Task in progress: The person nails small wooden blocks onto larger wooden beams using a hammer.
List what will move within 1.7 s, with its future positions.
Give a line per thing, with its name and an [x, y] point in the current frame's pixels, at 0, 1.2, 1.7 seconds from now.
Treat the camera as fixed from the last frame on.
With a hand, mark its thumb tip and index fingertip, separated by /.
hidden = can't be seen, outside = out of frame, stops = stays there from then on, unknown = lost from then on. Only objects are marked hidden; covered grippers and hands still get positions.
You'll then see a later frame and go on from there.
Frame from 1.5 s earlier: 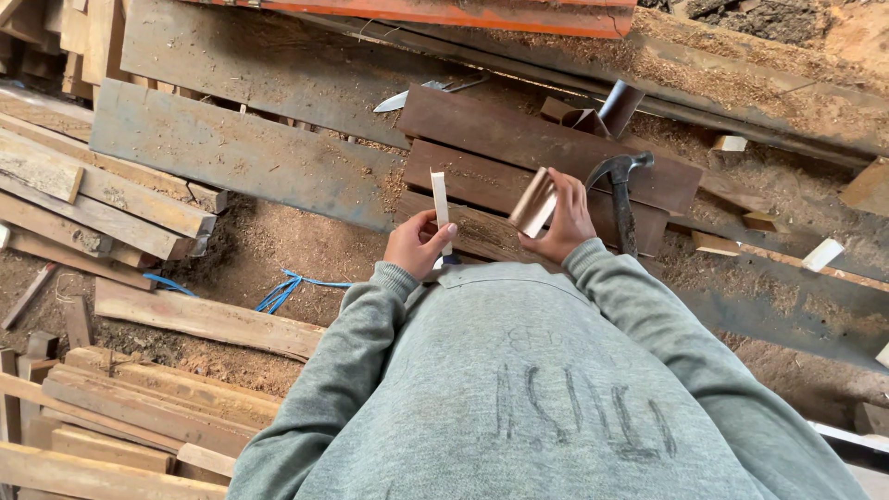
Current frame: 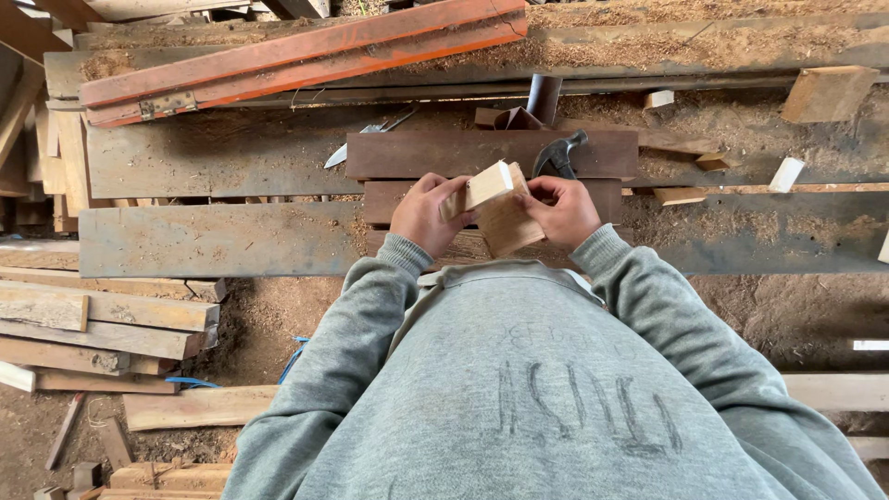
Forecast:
narrow pale wooden block: [481, 187] [485, 162] [508, 200]
wide flat wooden block: [510, 219] [535, 189] [550, 209]
left hand: [478, 213]/[466, 179] [477, 209]/[481, 161] [483, 230]/[506, 169]
right hand: [516, 199]/[515, 197] [568, 200]/[562, 181] [570, 220]/[563, 199]

